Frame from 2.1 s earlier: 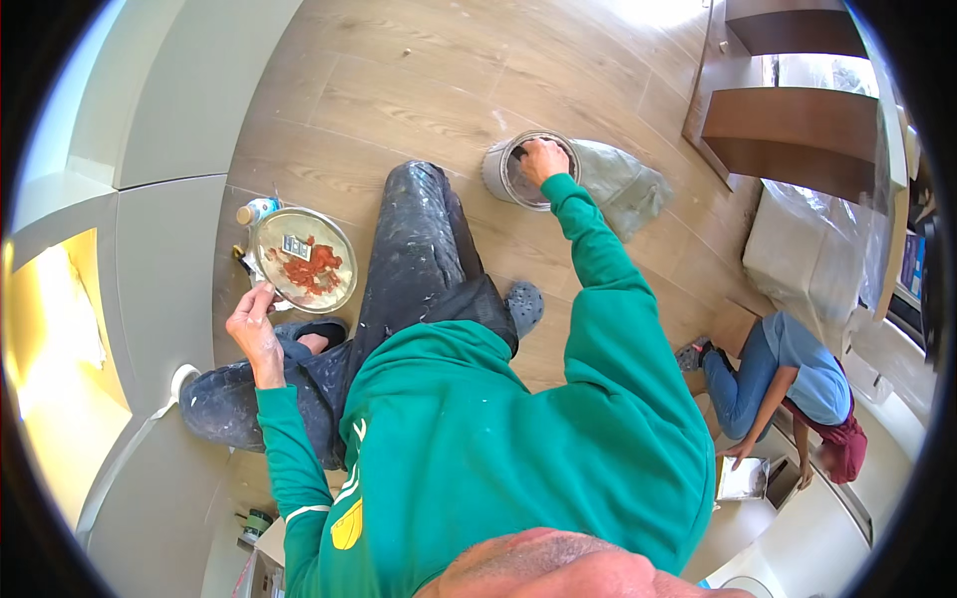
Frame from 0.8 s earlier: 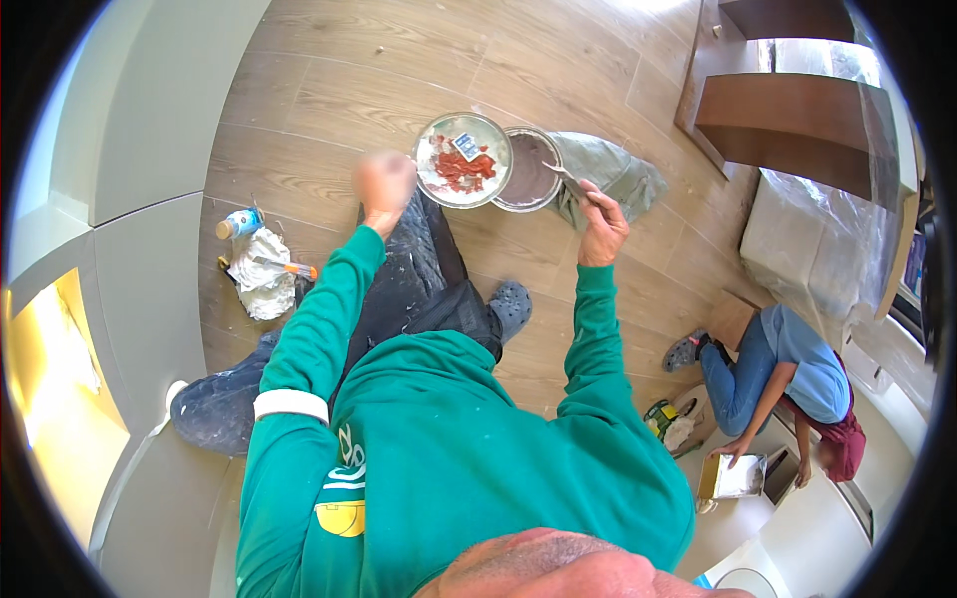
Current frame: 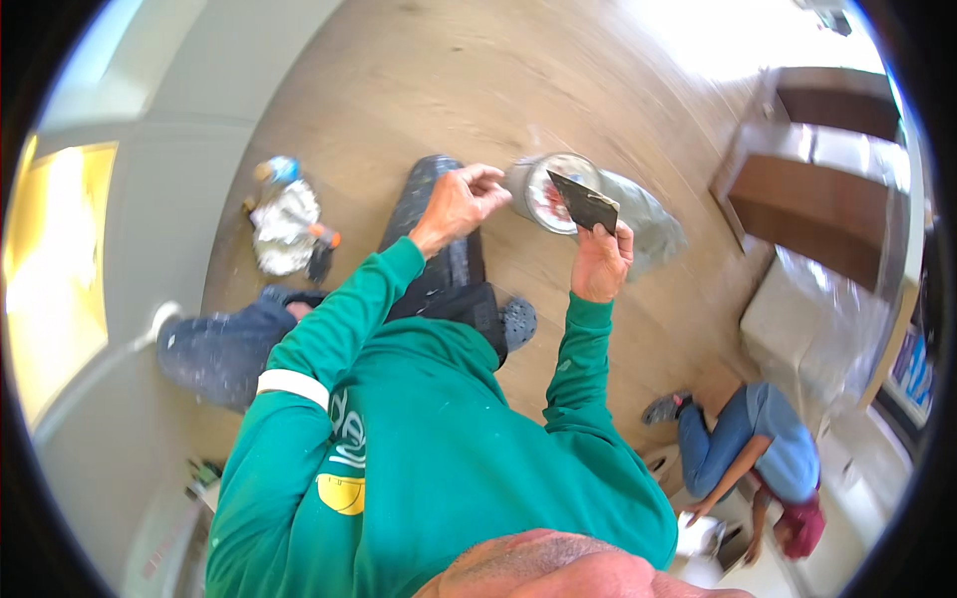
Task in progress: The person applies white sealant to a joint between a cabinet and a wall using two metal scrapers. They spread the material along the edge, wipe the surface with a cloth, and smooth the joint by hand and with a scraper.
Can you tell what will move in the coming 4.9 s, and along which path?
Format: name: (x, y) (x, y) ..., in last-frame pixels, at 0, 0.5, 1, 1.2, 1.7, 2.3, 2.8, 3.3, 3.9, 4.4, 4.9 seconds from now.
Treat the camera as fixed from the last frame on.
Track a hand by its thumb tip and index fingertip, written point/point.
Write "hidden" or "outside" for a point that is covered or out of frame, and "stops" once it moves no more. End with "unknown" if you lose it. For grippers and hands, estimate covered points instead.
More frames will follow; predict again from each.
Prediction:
wide metal scraper with putty on its edge: (585, 203) (301, 294) (209, 444) (259, 471) (231, 442) (239, 471) (229, 470) (212, 474) (193, 436) (205, 438) (207, 433)
left hand: (503, 197)/(500, 178) (291, 319)/(293, 311) (218, 456)/(209, 449) (270, 477)/(260, 469) (240, 459)/(235, 450) (234, 489)/(234, 469) (226, 493)/(225, 472) (222, 487)/(218, 480) (252, 429)/(256, 417) (300, 416)/(304, 402) (265, 450)/(267, 438)
right hand: (602, 232)/(613, 226) (323, 304)/(312, 289) (331, 220)/(342, 202) (334, 214)/(346, 188) (326, 206)/(325, 192) (305, 207)/(294, 189) (245, 318)/(262, 315) (228, 437)/(222, 431) (189, 427)/(194, 426) (193, 427)/(195, 425) (194, 421)/(196, 417)

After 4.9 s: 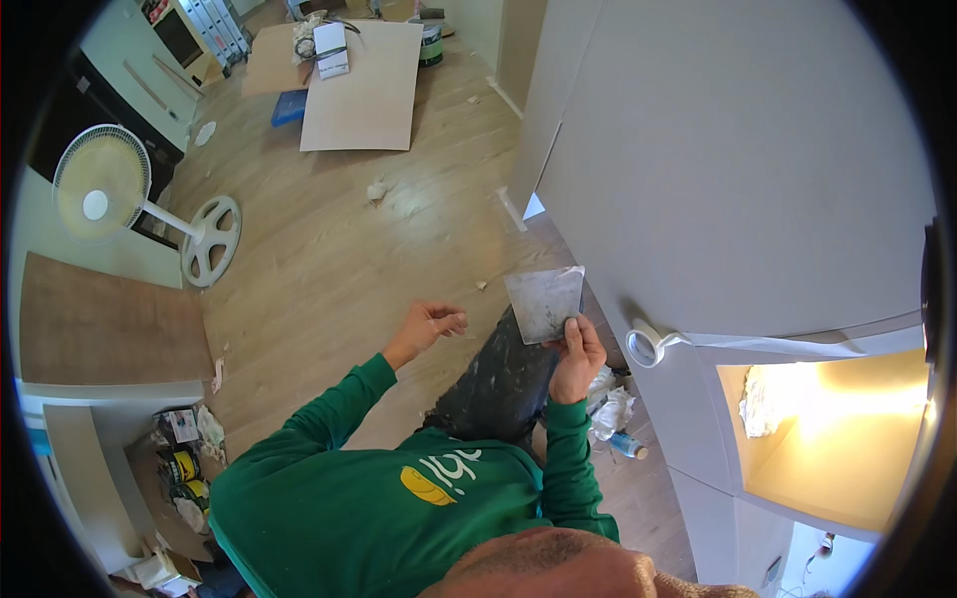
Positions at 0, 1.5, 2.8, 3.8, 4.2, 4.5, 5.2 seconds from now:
wide metal scraper with putty on its edge: (544, 303) (609, 385) (628, 464) outside (279, 570) (269, 528) (281, 493)
left hand: (460, 315)/(463, 314) (601, 389)/(603, 396) (621, 454)/(617, 452) outside (280, 573)/(279, 569) (273, 531)/(269, 529) (283, 495)/(279, 489)
right hand: (573, 322)/(568, 311) (560, 423)/(567, 419) (540, 554)/(547, 576) (239, 399)/(240, 385) (205, 421)/(206, 415) (189, 419)/(190, 416) (174, 432)/(169, 428)

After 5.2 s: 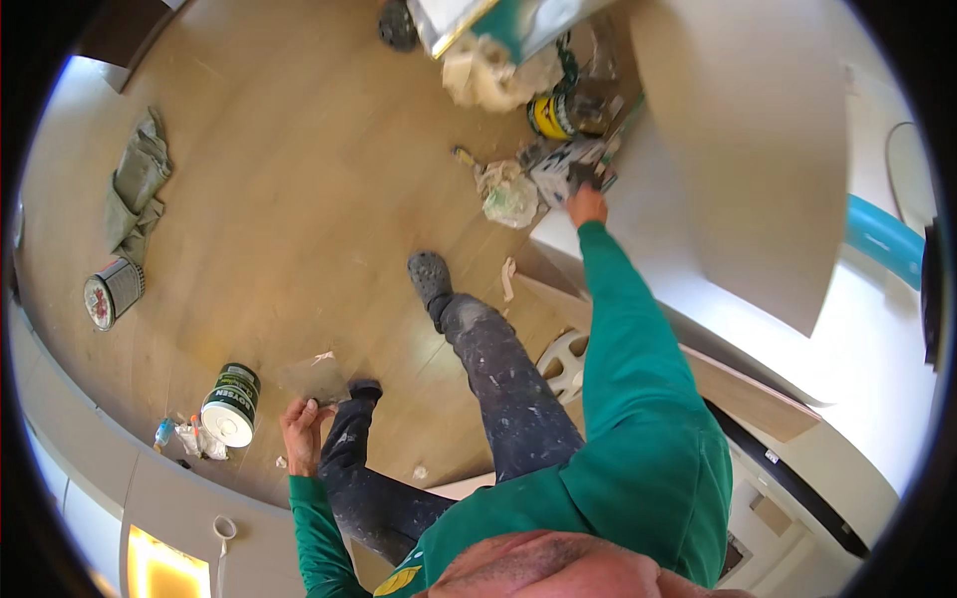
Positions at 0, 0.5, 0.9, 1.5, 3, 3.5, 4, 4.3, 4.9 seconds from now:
wide metal scraper with putty on its edge: (317, 380) (221, 552) outside hidden (200, 547) (259, 553) (237, 555) (232, 550) (219, 548)
plain metal scraper: (583, 176) (351, 417) hidden hidden (177, 537) (186, 514) (132, 492) (150, 490) (151, 494)
left hand: (310, 400)/(318, 398) (244, 576)/(240, 572) outside unknown
right hand: (570, 196)/(581, 195) (403, 412)/(380, 374) unknown

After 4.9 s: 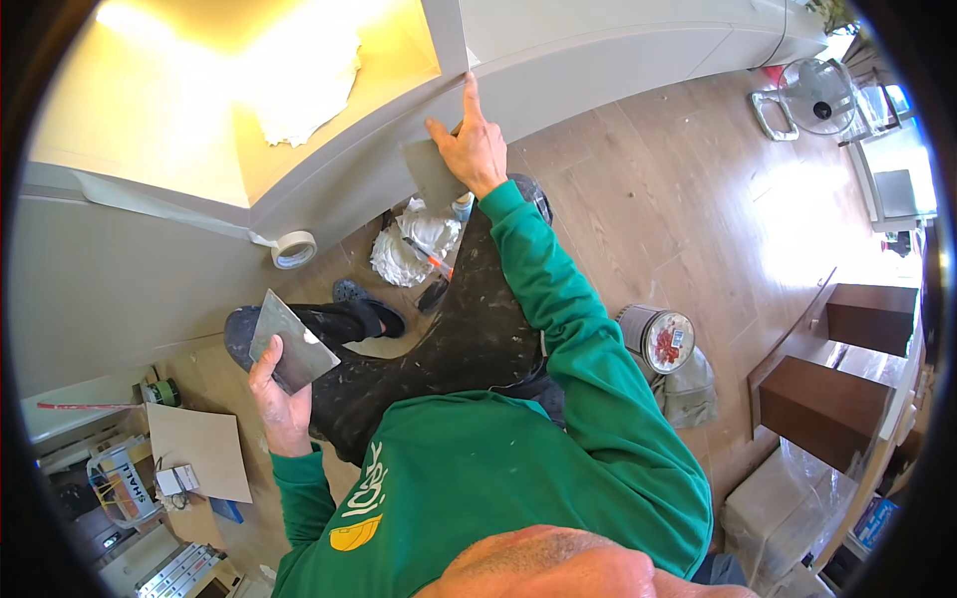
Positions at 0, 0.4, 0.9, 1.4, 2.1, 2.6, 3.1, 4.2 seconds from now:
wide metal scraper with putty on its edge: (292, 342) (303, 334) (298, 337) (299, 340) (304, 338) (307, 336) (306, 327) (323, 281)
plain metal scraper: (434, 172) (430, 176) (424, 134) (425, 120) (423, 116) (422, 116) (581, 215) (671, 369)
left hand: (270, 340)/(275, 325) (281, 330)/(285, 315) (278, 331)/(283, 316) (281, 335)/(283, 321) (285, 334)/(288, 321) (289, 329)/(293, 318) (289, 314)/(294, 304) (309, 265)/(317, 256)
right hand: (428, 130)/(474, 82) (430, 127)/(468, 92) (460, 125)/(453, 121) (458, 117)/(454, 113) (455, 114)/(448, 112) (455, 113)/(450, 109) (587, 216)/(591, 205) (671, 372)/(672, 370)

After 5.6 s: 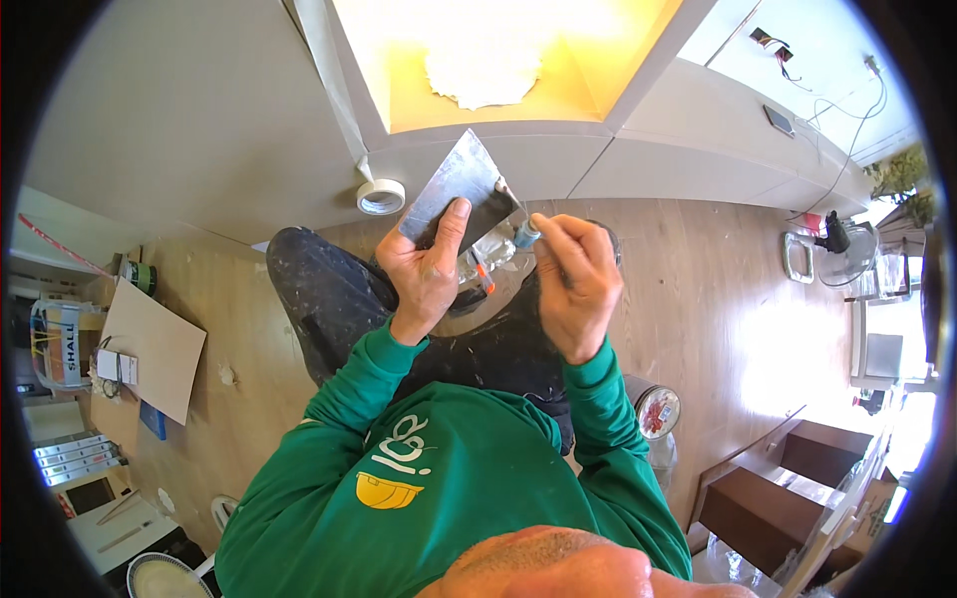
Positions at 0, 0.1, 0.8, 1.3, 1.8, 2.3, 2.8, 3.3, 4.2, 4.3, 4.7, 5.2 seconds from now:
wide metal scraper with putty on its edge: (461, 194) (454, 192) (405, 197) (411, 208) (395, 181) (408, 243) (342, 220) (400, 267) (372, 211) (363, 214) (384, 230) (375, 211)
plain metal scraper: (531, 224) (509, 220) (468, 199) (464, 204) (501, 217) (465, 223) (422, 240) (435, 228) (443, 201) (419, 219) (437, 222) (464, 228)
left hand: (462, 204)/(459, 193) (456, 205)/(453, 195) (415, 207)/(412, 199) (392, 197)/(403, 189) (384, 185)/(388, 169) (402, 228)/(412, 225) (328, 215)/(339, 196) (390, 249)/(398, 238) (368, 221)/(368, 213) (364, 223)/(365, 214) (365, 215)/(383, 206) (379, 215)/(381, 202)
right hand: (542, 250)/(538, 222) (537, 251)/(529, 221) (483, 235)/(478, 204) (478, 232)/(473, 201) (512, 231)/(506, 209) (478, 234)/(473, 214) (457, 236)/(437, 218) (453, 228)/(438, 206) (447, 249)/(431, 209) (439, 254)/(421, 218) (451, 240)/(429, 210) (483, 219)/(486, 193)

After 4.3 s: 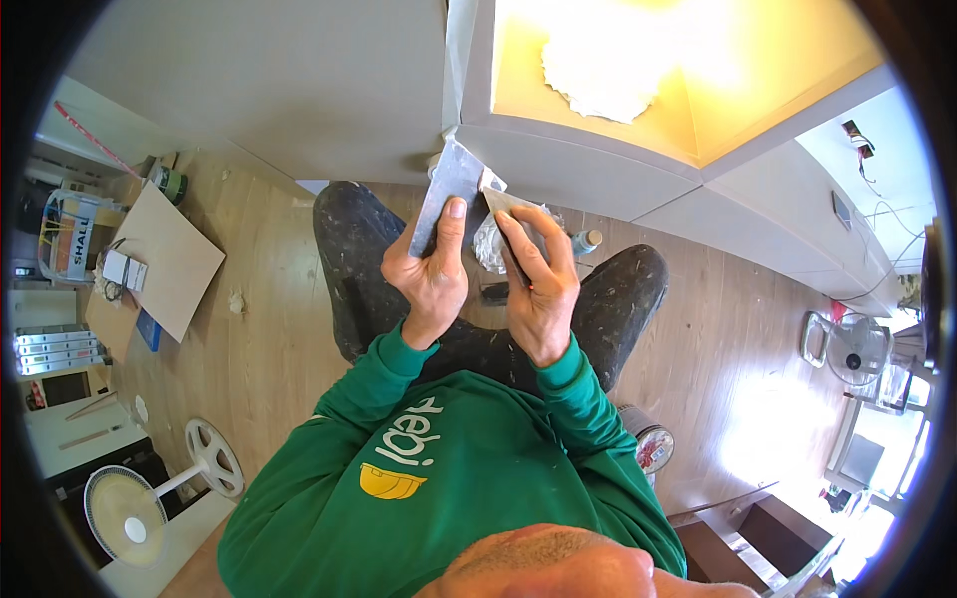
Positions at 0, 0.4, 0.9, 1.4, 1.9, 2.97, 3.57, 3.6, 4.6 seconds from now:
wide metal scraper with putty on its edge: (452, 194) (464, 215) (463, 194) (512, 233) (432, 186) (322, 172) (296, 224) (296, 223) (300, 232)
plain metal scraper: (508, 217) (527, 226) (549, 238) (549, 244) (556, 214) (510, 224) (468, 153) (468, 152) (463, 135)
left hand: (451, 205)/(452, 195) (449, 194)/(468, 188) (468, 201)/(470, 185) (502, 208)/(514, 209) (415, 151)/(423, 136) (299, 164)/(298, 156) (275, 211)/(279, 207) (274, 211)/(277, 207) (279, 220)/(283, 214)
right hand: (517, 258)/(512, 218) (535, 248)/(524, 212) (573, 237)/(582, 210) (553, 273)/(540, 249) (569, 261)/(550, 226) (546, 224)/(514, 202) (479, 163)/(483, 138) (476, 162)/(482, 138) (431, 137)/(476, 122)

